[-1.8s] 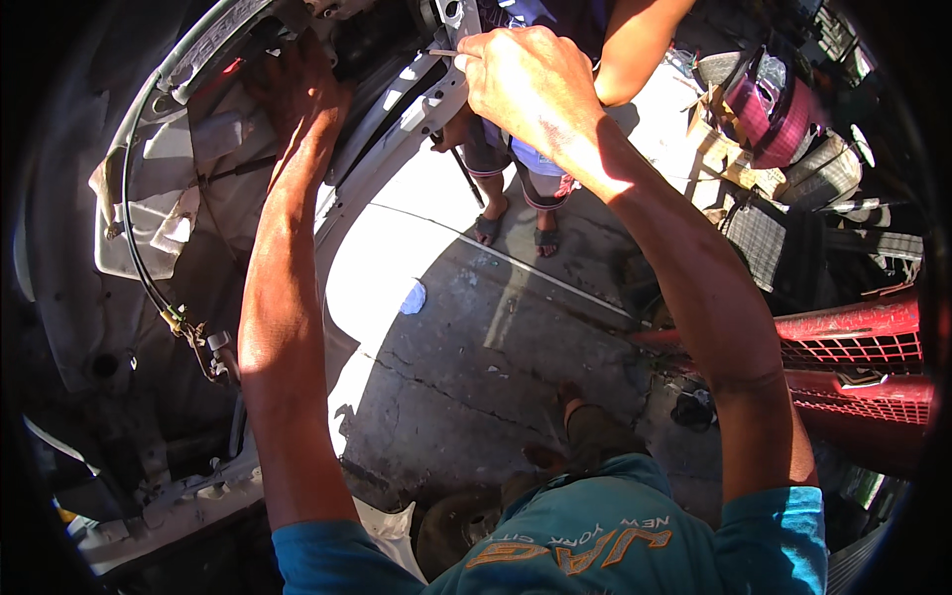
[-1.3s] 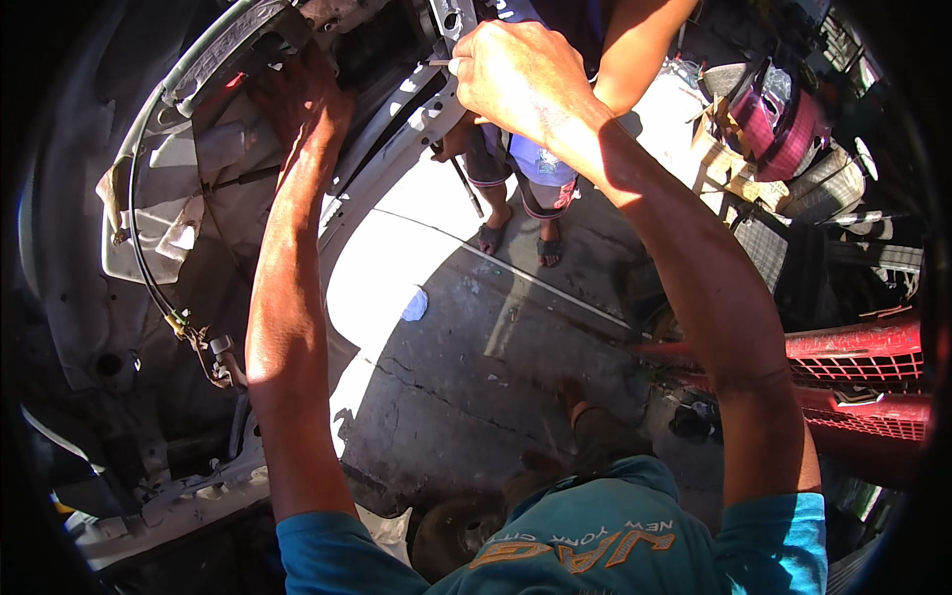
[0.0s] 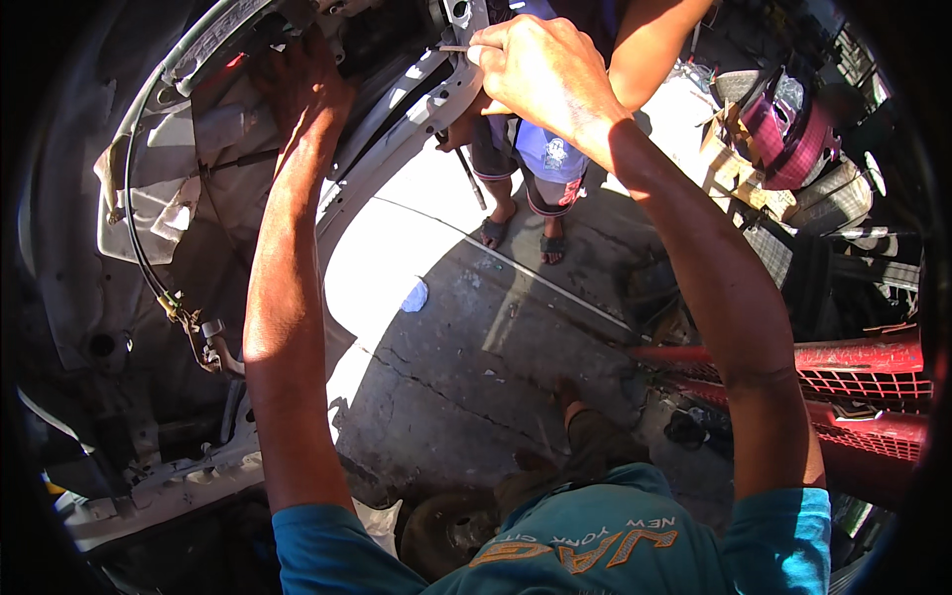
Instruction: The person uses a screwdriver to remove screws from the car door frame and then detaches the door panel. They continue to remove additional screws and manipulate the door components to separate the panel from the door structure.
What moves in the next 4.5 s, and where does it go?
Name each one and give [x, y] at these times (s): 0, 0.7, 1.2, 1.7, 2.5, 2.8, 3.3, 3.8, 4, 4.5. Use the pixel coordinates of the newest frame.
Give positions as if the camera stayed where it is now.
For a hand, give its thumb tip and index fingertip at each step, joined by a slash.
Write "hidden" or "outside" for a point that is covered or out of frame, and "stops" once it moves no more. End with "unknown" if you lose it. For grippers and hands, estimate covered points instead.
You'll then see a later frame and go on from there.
screwdriver with gray and orange handle: [470, 49] [470, 49] [464, 50] [467, 48] [473, 46] [480, 50] [472, 45] [470, 48] [477, 44] [536, 9]
left hand: [344, 66]/[314, 18] [422, 131]/[404, 114] [479, 69]/[510, 63] [474, 96]/[479, 92] [376, 88]/[372, 88] [373, 81]/[364, 84] [374, 75]/[351, 76] [376, 78]/[352, 76] [381, 74]/[360, 73] [570, 270]/[556, 266]
right hand: [491, 65]/[493, 64] [490, 66]/[500, 68] [502, 70]/[500, 74] [484, 85]/[483, 52] [502, 92]/[497, 52] [504, 77]/[489, 57] [493, 75]/[495, 58] [499, 62]/[504, 54] [499, 63]/[497, 51] [531, 14]/[531, 2]

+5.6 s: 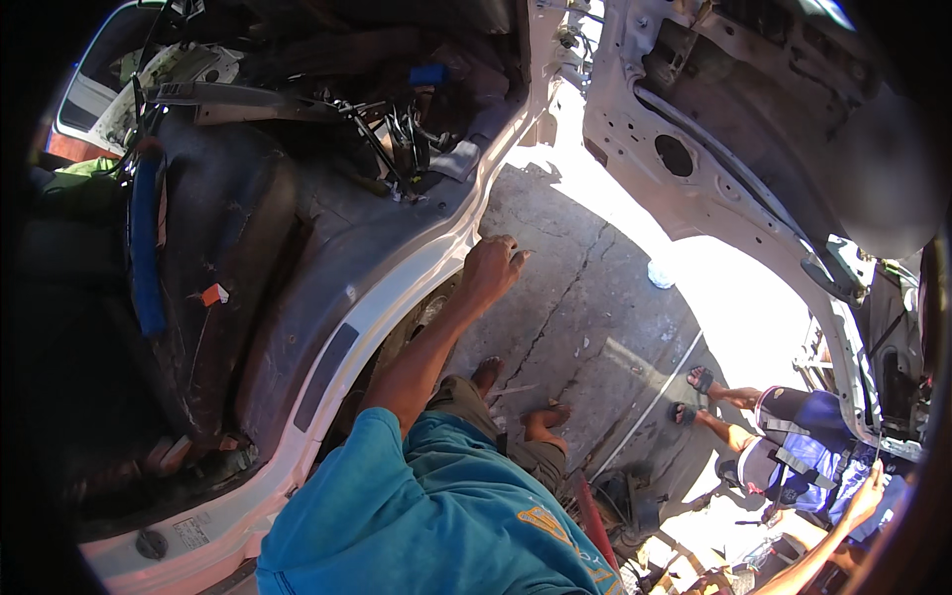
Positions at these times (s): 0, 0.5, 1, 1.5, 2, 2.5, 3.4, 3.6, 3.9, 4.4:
screwdriver with gray and orange handle: [878, 463] [871, 473] [872, 456] [871, 455] stops
screwdriver with pale yellow handle: hidden hidden hidden [403, 173] [831, 425] [865, 393] stops
left hand: [525, 253]/[511, 245] [413, 171]/[406, 163] [362, 144]/[354, 138] [429, 199]/[421, 188] [805, 450]/[807, 433] [860, 413]/[853, 403] [858, 409]/[854, 399] [862, 410]/[855, 405] stops
right hand: [877, 432]/[878, 431] [873, 463]/[873, 463] [873, 462]/[873, 459] stops

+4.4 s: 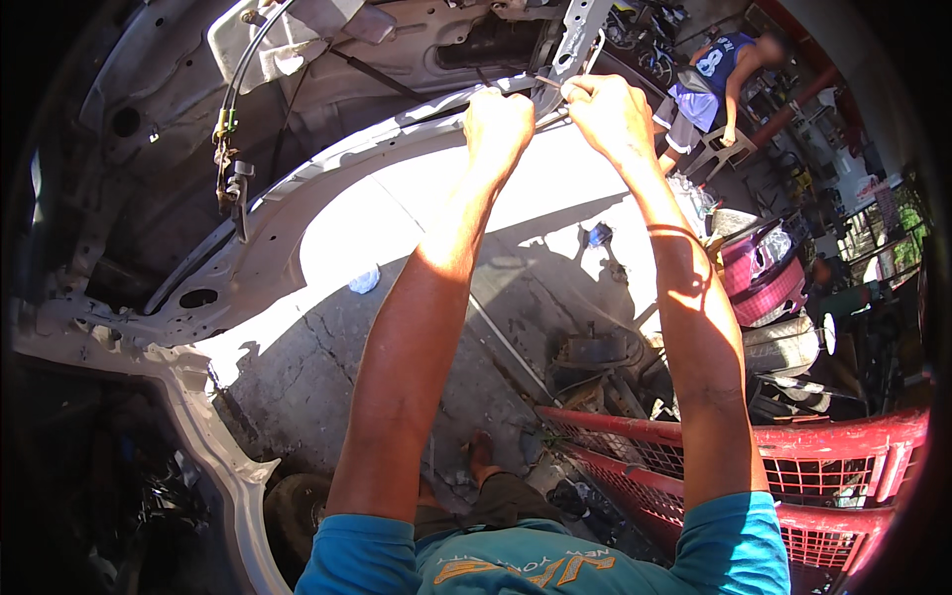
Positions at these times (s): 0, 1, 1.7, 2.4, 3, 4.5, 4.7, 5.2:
left hand: [511, 101]/[504, 112] [513, 97]/[522, 103] [502, 93]/[510, 118] [501, 103]/[506, 112] [502, 102]/[513, 121] [507, 141]/[508, 142] [505, 136]/[510, 143] [507, 133]/[502, 122]

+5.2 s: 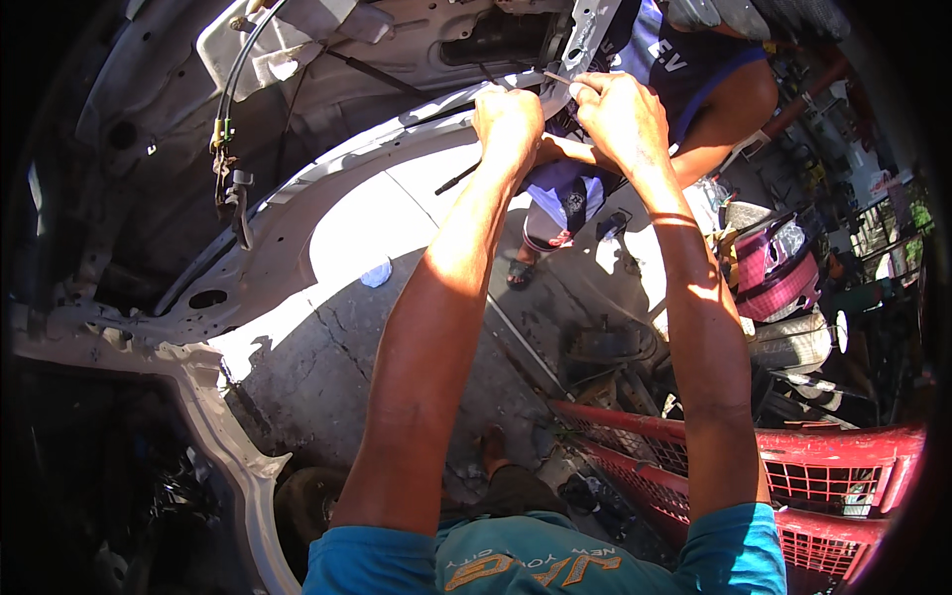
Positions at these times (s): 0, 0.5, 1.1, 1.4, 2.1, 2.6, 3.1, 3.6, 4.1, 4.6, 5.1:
screwdriver with pale yellow handle: [492, 85] [501, 126] [483, 92] [486, 90] [487, 90] [496, 109] [502, 98] [512, 90] [510, 94] [505, 96] [502, 83]
left hand: [516, 128]/[510, 116] [517, 154]/[503, 141] [490, 99]/[492, 109] [497, 95]/[501, 112] [497, 100]/[502, 113] [506, 110]/[495, 119] [512, 112]/[512, 129] [529, 95]/[534, 109] [525, 103]/[523, 120] [519, 102]/[526, 125] [520, 87]/[527, 99]

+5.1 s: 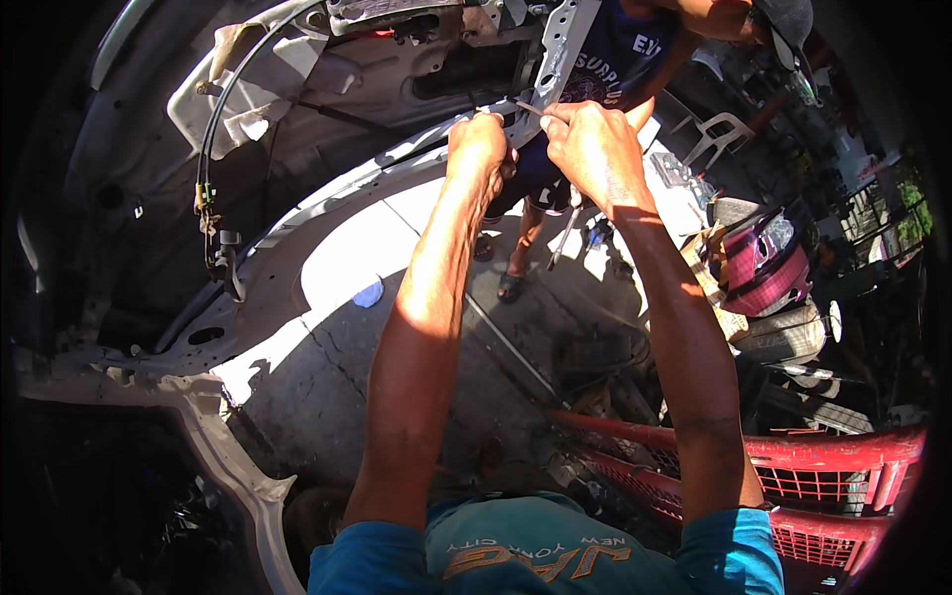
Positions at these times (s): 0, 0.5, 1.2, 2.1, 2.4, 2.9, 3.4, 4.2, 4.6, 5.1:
screwdriver with gray and orange handle: [543, 115] [543, 114] [561, 107] [581, 106] [570, 107] [603, 93] [555, 105] [558, 121] [553, 111] [563, 102]
screwdriver with pale yellow handle: [476, 113] [479, 112] [522, 262] [291, 463] [260, 475] [230, 491] hidden hidden hidden hidden
left hand: [494, 115]/[501, 128] [499, 121]/[500, 128] [532, 280]/[529, 284] [294, 457]/[289, 456] [265, 472]/[258, 472] [237, 486]/[239, 497] [219, 547]/[220, 551] [456, 172]/[428, 148] [482, 142]/[438, 149] [476, 142]/[435, 145]
right hand: [551, 124]/[551, 119] [551, 123]/[552, 117] [561, 110]/[567, 98] [583, 109]/[591, 96] [574, 109]/[581, 98] [605, 96]/[611, 86] [562, 109]/[570, 101] [567, 123]/[575, 116] [564, 116]/[568, 112] [573, 105]/[581, 96]

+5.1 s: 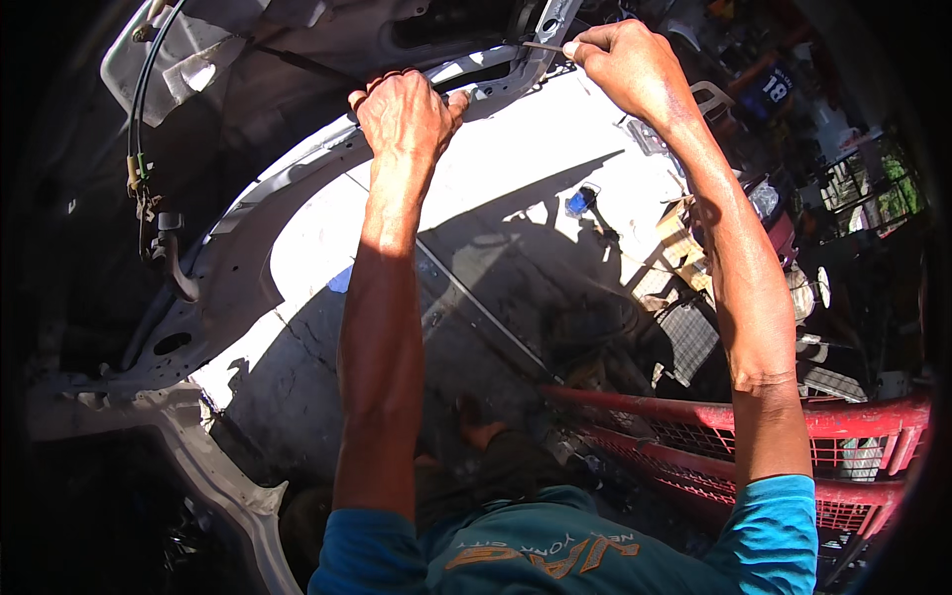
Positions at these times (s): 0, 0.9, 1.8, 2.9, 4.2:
screwdriver with gray and orange handle: [564, 49] [590, 66] hidden [671, 98] hidden
left hand: [462, 96]/[415, 101] [464, 111]/[410, 92] [579, 136]/[550, 73] [650, 110]/[648, 71] [644, 95]/[637, 66]
right hand: [577, 52]/[582, 44] [605, 75]/[601, 78] [604, 70]/[598, 68] [691, 65]/[687, 77] unknown

